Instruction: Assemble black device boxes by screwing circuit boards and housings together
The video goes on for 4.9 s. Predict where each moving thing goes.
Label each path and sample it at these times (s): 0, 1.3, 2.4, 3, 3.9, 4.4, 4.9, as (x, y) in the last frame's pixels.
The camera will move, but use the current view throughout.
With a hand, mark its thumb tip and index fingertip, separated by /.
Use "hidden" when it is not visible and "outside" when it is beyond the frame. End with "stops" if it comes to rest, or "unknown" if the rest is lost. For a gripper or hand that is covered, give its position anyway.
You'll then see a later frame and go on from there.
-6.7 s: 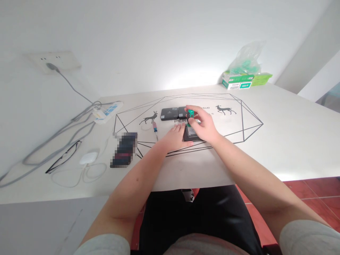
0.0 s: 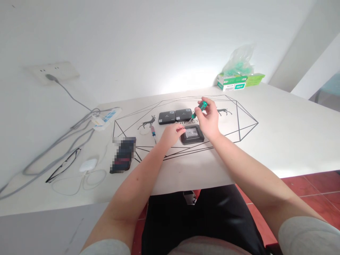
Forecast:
green and black screwdriver: (198, 111) (205, 111) (199, 113) (197, 113) (199, 113) (199, 113) (195, 115)
left hand: (184, 131)/(184, 132) (177, 129)/(176, 128) (192, 147)/(188, 129) (192, 147)/(185, 125) stops
right hand: (197, 108)/(201, 99) (203, 107)/(205, 99) (195, 108)/(194, 104) (192, 108)/(193, 106) (200, 102)/(199, 105) (199, 107)/(197, 105) (195, 106)/(193, 108)

